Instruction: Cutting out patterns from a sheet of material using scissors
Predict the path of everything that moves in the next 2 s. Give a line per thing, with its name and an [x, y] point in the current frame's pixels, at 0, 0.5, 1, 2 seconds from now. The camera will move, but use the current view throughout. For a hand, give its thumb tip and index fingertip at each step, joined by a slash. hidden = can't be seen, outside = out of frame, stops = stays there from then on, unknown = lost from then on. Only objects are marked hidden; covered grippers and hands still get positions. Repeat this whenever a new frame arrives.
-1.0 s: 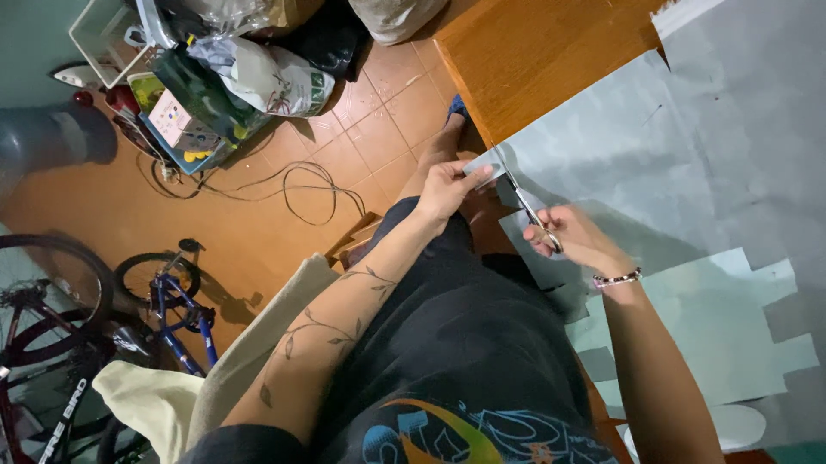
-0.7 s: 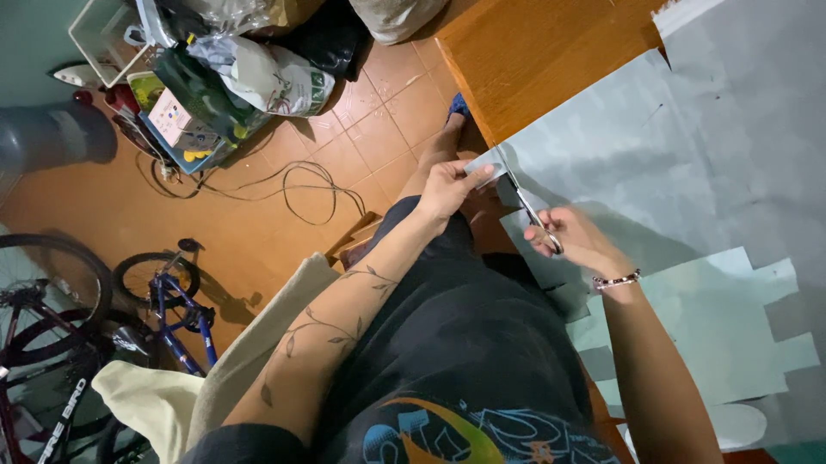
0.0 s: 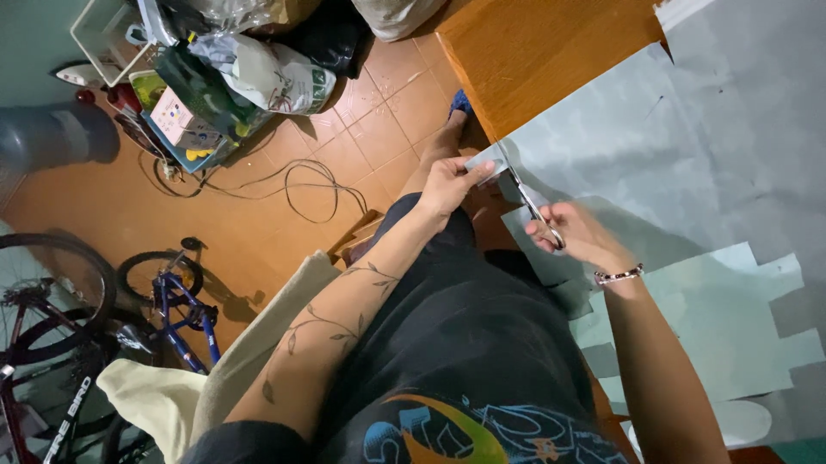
metal scissors: [529, 202] [529, 205] [517, 192] [632, 198]
small pale gray piece of material: [487, 162] [484, 162] [481, 161] [552, 65]
left hand: [496, 165]/[494, 163] [494, 163]/[491, 162] [489, 162]/[489, 160] [557, 73]/[553, 62]
right hand: [520, 226]/[546, 247] [518, 231]/[546, 245] [509, 223]/[535, 234] [604, 230]/[600, 239]

